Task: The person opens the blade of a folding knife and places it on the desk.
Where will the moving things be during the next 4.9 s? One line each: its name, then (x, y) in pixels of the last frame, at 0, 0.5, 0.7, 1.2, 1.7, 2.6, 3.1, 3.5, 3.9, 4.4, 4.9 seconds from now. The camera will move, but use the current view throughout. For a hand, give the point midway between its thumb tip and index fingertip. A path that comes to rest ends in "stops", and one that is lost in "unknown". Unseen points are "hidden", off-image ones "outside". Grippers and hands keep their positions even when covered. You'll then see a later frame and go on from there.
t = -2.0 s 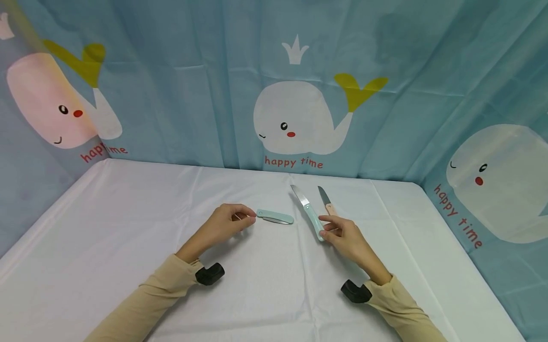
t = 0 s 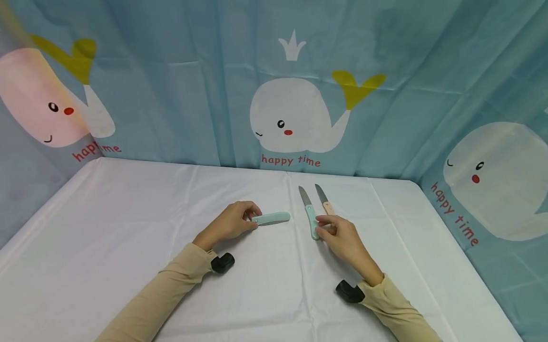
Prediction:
mint green folding knife: (271, 219) (274, 219) (278, 223) (287, 235) (289, 237) (289, 224) stops
left hand: (253, 222) (254, 222) (257, 225) (268, 234) (270, 234) (277, 236) (282, 239) stops
right hand: (311, 225) (297, 233) (296, 234) (291, 237) (292, 241) (292, 237) stops

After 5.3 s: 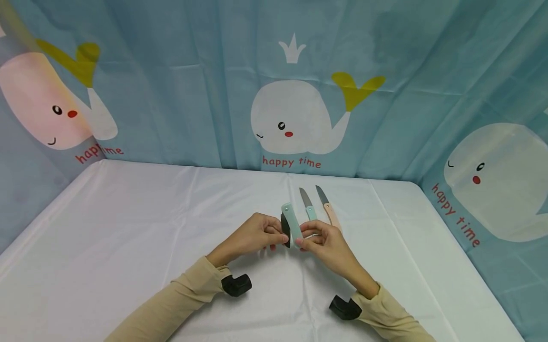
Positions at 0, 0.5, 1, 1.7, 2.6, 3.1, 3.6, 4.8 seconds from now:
mint green folding knife: (292, 224) (294, 221) (295, 217) (295, 215) (295, 208) (296, 208) (293, 214) (287, 228)
left hand: (282, 241) (278, 237) (275, 233) (266, 226) (264, 221) (265, 220) (260, 219) (257, 218)
right hand: (292, 239) (295, 235) (297, 234) (300, 235) (301, 224) (302, 224) (304, 230) (300, 241)

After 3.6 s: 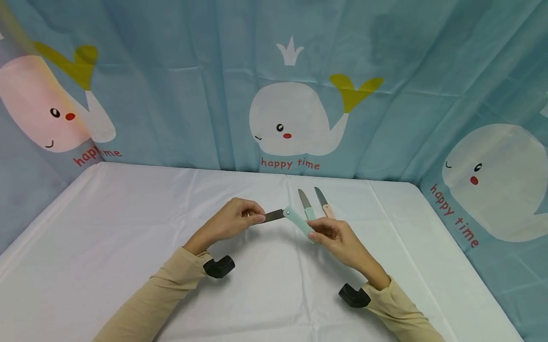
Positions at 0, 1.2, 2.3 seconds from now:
mint green folding knife: (292, 216) (285, 230) (282, 235)
right hand: (303, 232) (299, 243) (292, 253)

